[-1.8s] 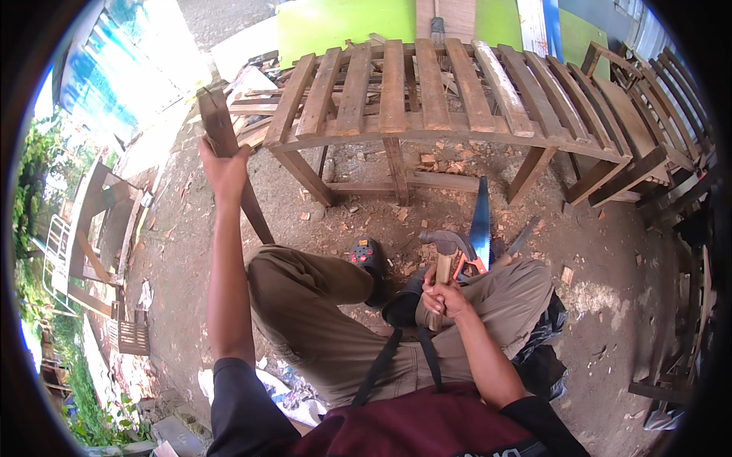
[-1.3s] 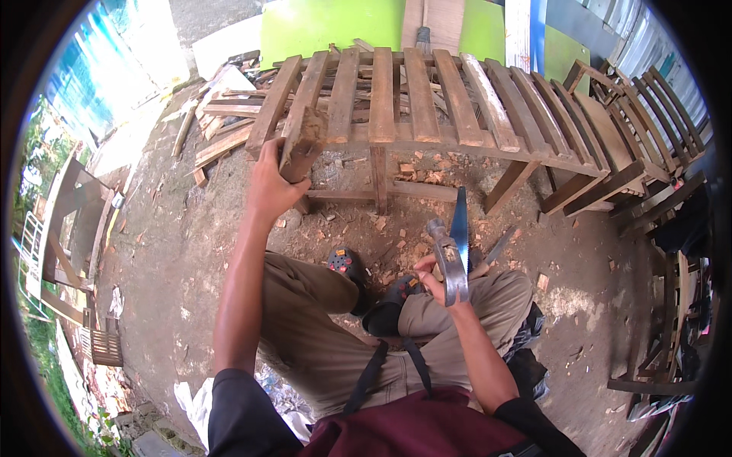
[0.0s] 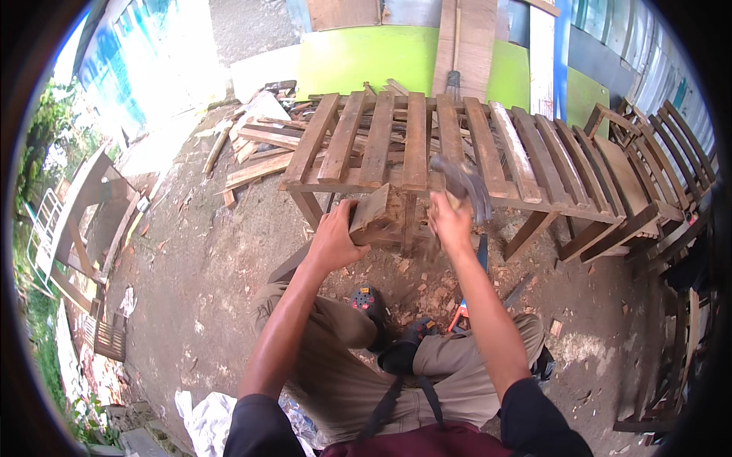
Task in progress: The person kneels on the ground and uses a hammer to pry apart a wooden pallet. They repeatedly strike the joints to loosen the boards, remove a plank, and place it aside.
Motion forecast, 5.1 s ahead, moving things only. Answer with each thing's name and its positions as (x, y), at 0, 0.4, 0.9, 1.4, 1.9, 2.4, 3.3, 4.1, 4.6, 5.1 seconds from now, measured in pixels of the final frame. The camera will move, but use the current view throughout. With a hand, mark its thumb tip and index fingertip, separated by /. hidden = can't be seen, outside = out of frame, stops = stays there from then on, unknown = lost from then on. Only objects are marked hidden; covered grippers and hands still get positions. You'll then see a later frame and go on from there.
wooden beam with white streak: (347, 232) (353, 257) (360, 264) (356, 263) (351, 263) (340, 252) (342, 260) stops
claw hammer: (455, 197) (484, 293) (486, 288) (463, 287) (464, 279) (461, 294) (460, 288) (454, 276) (474, 276) (493, 276)
left hand: (369, 244)/(358, 203) (369, 277)/(372, 234) (371, 285)/(380, 243) (369, 284)/(378, 243) (361, 284)/(368, 244) (352, 275)/(355, 233) (356, 279)/(360, 239) stops
right hand: (436, 192)/(438, 203) (449, 291)/(465, 309) (460, 282)/(459, 288) (446, 289)/(449, 275) (442, 283)/(448, 275) (443, 305)/(438, 299) (435, 302)/(436, 295) (449, 281)/(443, 283) (476, 263)/(455, 280) (500, 276)/(474, 284)

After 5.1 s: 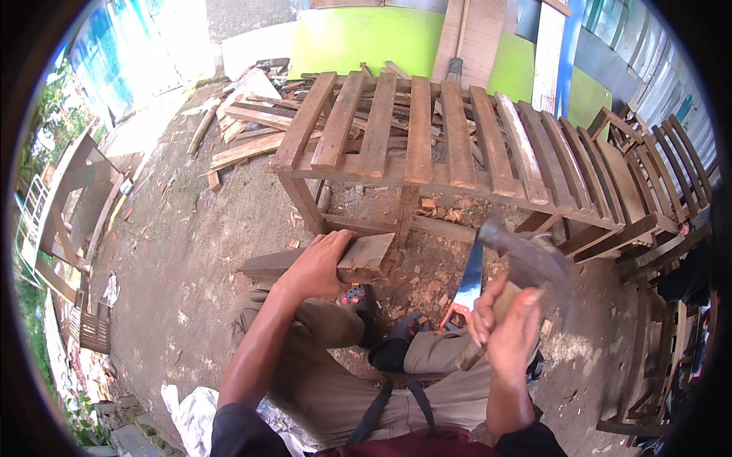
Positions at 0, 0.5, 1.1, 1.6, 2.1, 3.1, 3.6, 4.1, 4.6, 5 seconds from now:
wooden beam with white streak: (337, 260) (337, 261) (347, 266) (344, 268) (344, 270) (379, 274) (395, 273) (400, 254) (384, 238) (384, 243)
claw hammer: (509, 291) (520, 308) (493, 323) (465, 307) (446, 292) (418, 346) (441, 357) (460, 338) (451, 328) (451, 333)
left hand: (352, 281)/(356, 237) (350, 282)/(356, 238) (354, 285)/(365, 246) (354, 288)/(363, 244) (351, 291)/(368, 249) (398, 287)/(402, 256) (355, 228)/(352, 244) (347, 211)/(346, 237) (329, 210)/(329, 234) (328, 211)/(323, 232)
right hand: (519, 293)/(487, 297) (527, 321)/(489, 310) (456, 332)/(456, 315) (444, 314)/(449, 304) (449, 293)/(436, 304) (400, 328)/(405, 352) (417, 363)/(434, 368) (442, 335)/(445, 349) (430, 321)/(438, 335) (425, 317)/(439, 334)

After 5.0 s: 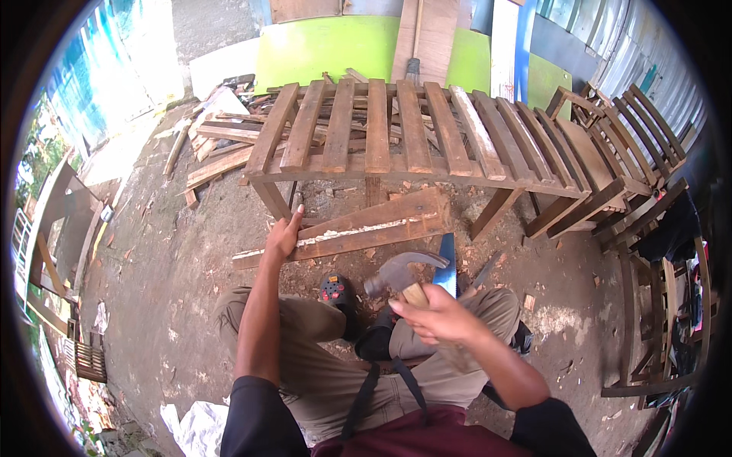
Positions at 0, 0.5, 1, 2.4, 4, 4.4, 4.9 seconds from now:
wooden beam with white streak: (349, 232) (368, 195) (328, 186) (371, 258) (361, 252) (355, 229) (327, 177)
claw hammer: (417, 297) (392, 267) (418, 276) (506, 270) (473, 296) (433, 305) (425, 316)
left hand: (293, 207)/(292, 230) (312, 209)/(312, 226) (278, 196)/(282, 218) (386, 276)/(368, 251) (380, 264)/(358, 242) (378, 237)/(354, 218) (323, 184)/(312, 176)
right hand: (389, 285)/(406, 300) (374, 262)/(382, 260) (399, 271)/(403, 276) (518, 252)/(493, 255) (495, 265)/(475, 276) (421, 293)/(425, 297) (414, 310)/(417, 313)

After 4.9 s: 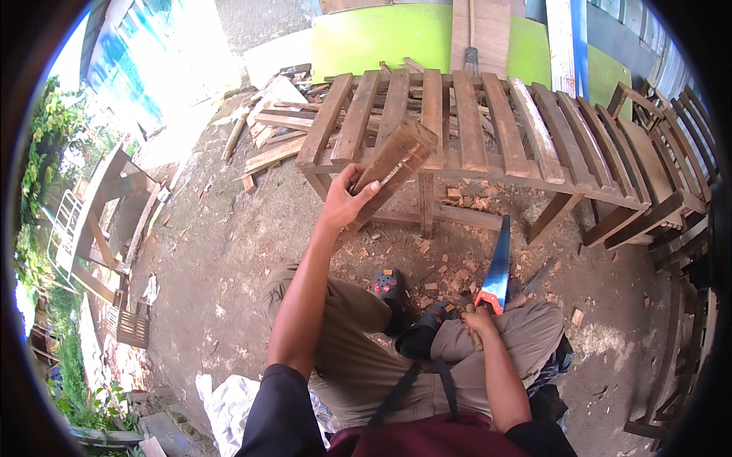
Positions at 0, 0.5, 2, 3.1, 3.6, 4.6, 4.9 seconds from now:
wooden beam with white streak: (383, 174) (283, 169) (251, 245) (257, 237) (262, 222) (273, 209) (278, 205)
claw hammer: (472, 322) (473, 323) (468, 315) (465, 310) (453, 280) (437, 276) (437, 276)
left hand: (378, 181)/(369, 172) (260, 134)/(256, 143) (194, 242)/(206, 220) (217, 220)/(235, 219) (238, 204)/(257, 205) (251, 188)/(269, 189) (255, 184)/(271, 185)
right hand: (462, 315)/(465, 318) (464, 314)/(466, 318) (460, 308)/(462, 314) (457, 311)/(459, 311) (444, 282)/(454, 274) (461, 313)/(470, 311) (464, 318)/(470, 314)

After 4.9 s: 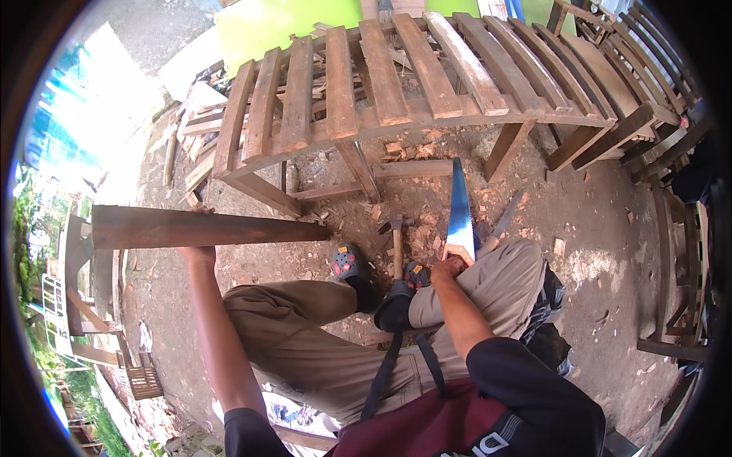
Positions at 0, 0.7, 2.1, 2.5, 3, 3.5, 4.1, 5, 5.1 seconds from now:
wooden beam with white streak: (206, 228) (197, 210) (173, 289) (175, 318) (168, 297) (166, 259) (183, 221) (273, 216) (278, 212)
claw hammer: (397, 242) (397, 242) (397, 242) (397, 242) (397, 242) (401, 241) (428, 238) (435, 246) (435, 246)
blue hand saw with orange handle: (460, 219) (447, 222) (322, 283) (288, 271) (294, 248) (306, 245) stops
left hand: (178, 218)/(193, 212) (187, 206)/(198, 196) (149, 295)/(150, 282) (151, 333)/(152, 318) (146, 303)/(155, 290) (144, 279)/(156, 254) (141, 238)/(155, 215) (184, 219)/(188, 202) (188, 212)/(195, 197)
right hand: (438, 272)/(445, 265) (433, 275)/(442, 262) (315, 294)/(315, 290) (326, 299)/(317, 291) (338, 252)/(333, 242) (397, 261)/(410, 258) (433, 247)/(443, 235) (470, 245)/(488, 246) (473, 246)/(486, 247)

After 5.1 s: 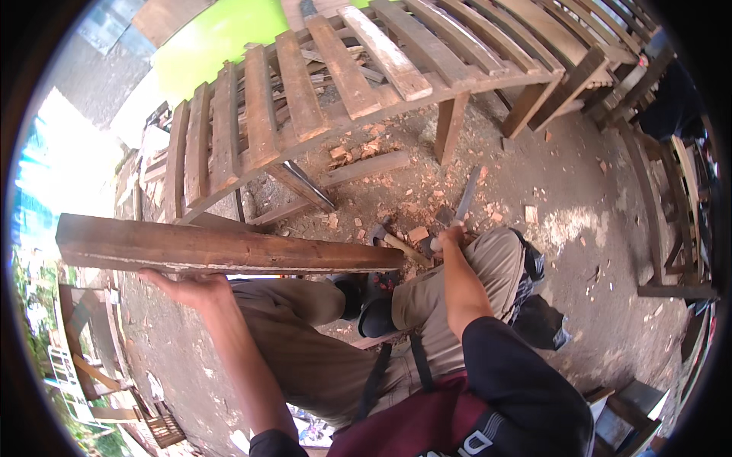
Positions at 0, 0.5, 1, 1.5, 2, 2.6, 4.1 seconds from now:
wooden beam with white streak: (223, 251) (265, 212) (274, 203) (283, 194) (281, 198) (284, 167) (462, 227)
machete with wooden handle: (462, 206) (538, 200) (578, 287) (611, 289) (611, 289) hidden hidden
black plastic bag: (538, 306) (538, 306) (538, 306) (538, 306) (536, 292) stops
left hand: (142, 273)/(150, 253) (149, 239)/(157, 216) unknown
right hand: (442, 232)/(457, 231) (517, 218)/(514, 221) (538, 283)/(531, 290) (476, 282)/(478, 267) (540, 283)/(543, 278) (407, 210)/(409, 161) (487, 245)/(489, 226)

